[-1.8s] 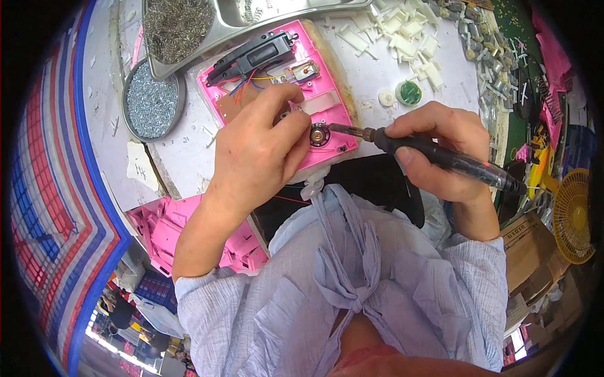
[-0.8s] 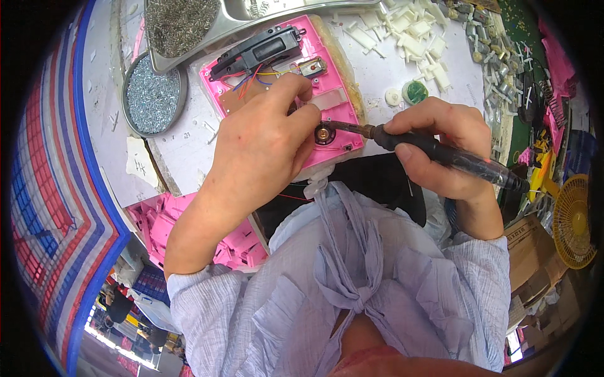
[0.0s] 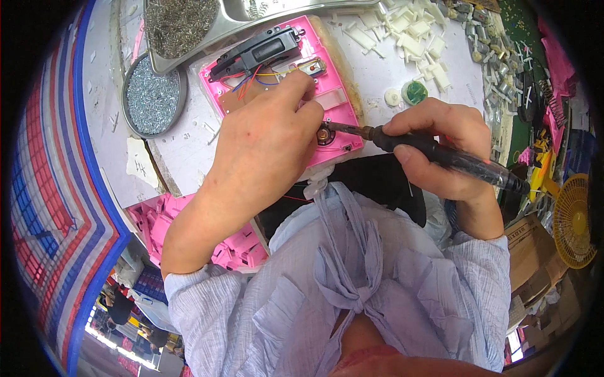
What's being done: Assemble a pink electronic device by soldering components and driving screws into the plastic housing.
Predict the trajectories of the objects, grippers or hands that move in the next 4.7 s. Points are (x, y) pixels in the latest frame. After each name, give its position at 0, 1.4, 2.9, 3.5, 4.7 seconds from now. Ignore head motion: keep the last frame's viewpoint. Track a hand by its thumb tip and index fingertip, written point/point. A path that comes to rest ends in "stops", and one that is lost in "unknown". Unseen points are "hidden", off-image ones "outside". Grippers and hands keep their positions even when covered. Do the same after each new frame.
black soldering iron: (429, 149) (437, 149) (530, 197) (567, 282) (561, 135)
left hand: (310, 128)/(306, 119) (311, 133)/(310, 123) (305, 143)/(315, 130) (295, 134)/(293, 120) (272, 149)/(262, 144)
right hand: (397, 148)/(392, 128) (399, 147)/(392, 126) (525, 192)/(526, 172) (568, 274)/(571, 270) (345, 147)/(354, 134)

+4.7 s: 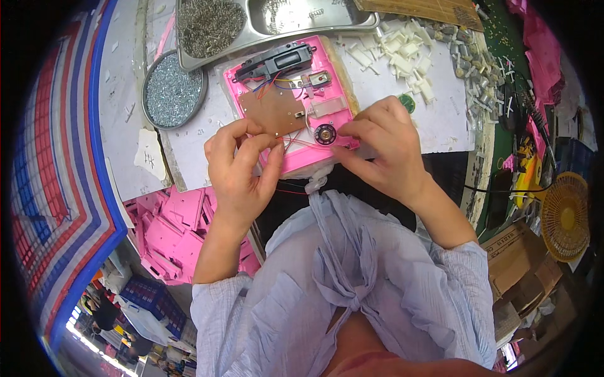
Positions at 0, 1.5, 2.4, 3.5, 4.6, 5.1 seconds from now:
pink plastic back cover: hidden hidden hidden hidden (176, 88) (204, 82)
left hand: (278, 147)/(271, 141) (291, 115)/(296, 94) (292, 97)/(297, 79) (306, 71)/(304, 52) (143, 126)/(148, 104) (170, 120)/(173, 93)
right hand: (342, 148)/(350, 135) (325, 81)/(343, 73) (328, 76)/(341, 75) unknown

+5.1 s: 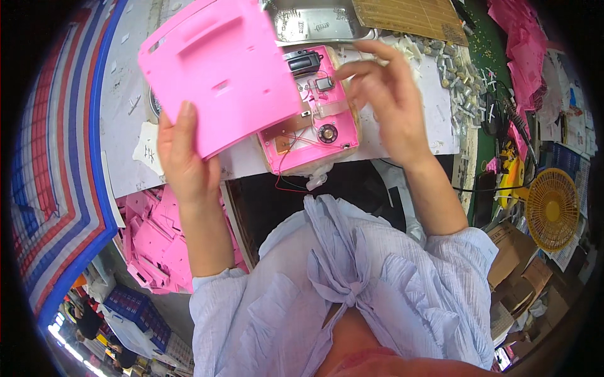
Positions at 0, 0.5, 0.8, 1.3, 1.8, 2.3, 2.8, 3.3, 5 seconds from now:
pink plastic back cover: (222, 75) (307, 103) (298, 106) stops
left hand: (186, 107)/(190, 84) (290, 125)/(245, 77) (277, 135)/(241, 98) (246, 133)/(240, 113) (184, 94)/(182, 95) (171, 89)/(167, 95) (209, 110)/(212, 116) (231, 97)/(228, 96) (324, 99)/(323, 92)
right hand: (353, 83)/(357, 44) (353, 124)/(357, 87) (340, 122)/(331, 88) (340, 127)/(325, 101) (190, 80)/(195, 69) (178, 52)/(185, 50) (342, 44)/(335, 51) (358, 49)/(354, 48) (320, 51)/(327, 50)

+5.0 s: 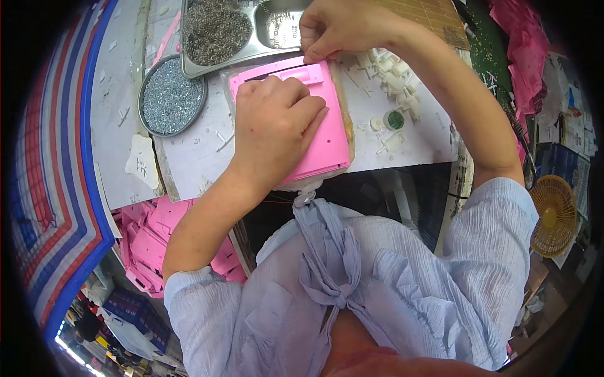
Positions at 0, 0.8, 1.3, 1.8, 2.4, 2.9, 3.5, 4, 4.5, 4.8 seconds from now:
grey electric screwdriver: hidden hidden hidden hidden (471, 79) (481, 184) (450, 212) (428, 194) (427, 129) (414, 11)
left hand: (319, 111)/(318, 105) (164, 103)/(158, 99) (172, 103)/(168, 106) (190, 119)/(186, 117) (309, 152)/(310, 130) (318, 181)/(321, 168) (306, 140)/(288, 141) (300, 143)/(288, 142) (299, 144)/(285, 150) (299, 147)/(289, 145)
right hand: (315, 59)/(322, 57) (340, 142)/(343, 131) (333, 157)/(330, 133) unknown

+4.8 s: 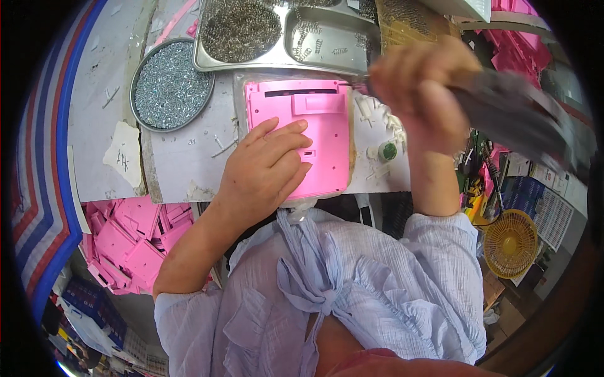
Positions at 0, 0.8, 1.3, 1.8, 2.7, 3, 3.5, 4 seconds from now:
grey electric screwdriver: (477, 106) (424, 193) (347, 74) (331, 24) (303, 239) (307, 265) (334, 238) (309, 305)
left hand: (303, 167)/(294, 163) (278, 163)/(276, 158) (196, 102)/(187, 92) (179, 91)/(171, 97) (260, 167)/(248, 164) (266, 188)/(258, 182) (247, 181)/(232, 186) (269, 201)/(260, 187)
right hand: (430, 88)/(427, 87) (450, 292)/(427, 198) (357, 71)/(317, 48) (245, 49)/(273, 53) (314, 291)/(284, 196) (285, 293)/(287, 216) (230, 227)/(253, 209) (287, 322)/(284, 262)

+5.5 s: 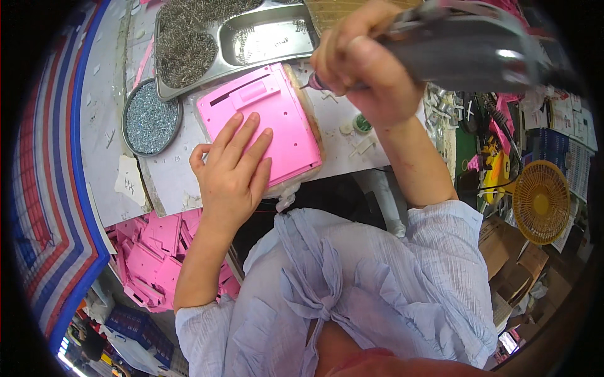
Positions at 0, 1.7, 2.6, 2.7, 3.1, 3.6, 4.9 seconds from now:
pink plastic back cover: (262, 124) (148, 281) hidden hidden hidden hidden hidden
grey electric screwdriver: (434, 57) (422, 9) hidden hidden hidden hidden hidden
pink device housing with circuit board: hidden (89, 33) hidden hidden (220, 159) (244, 144) (243, 144)
left hand: (264, 161)/(267, 132) (149, 295)/(153, 292) (123, 8)/(121, 11) (101, 47)/(100, 50) (240, 202)/(233, 199) (260, 193)/(254, 188) (245, 209)/(238, 210)
right hand: (335, 61)/(333, 58) (381, 6)/outside (411, 50)/(415, 3) (319, 67)/(290, 80) (278, 101)/(260, 80) (286, 118)/(288, 93) (267, 194)/(259, 176)

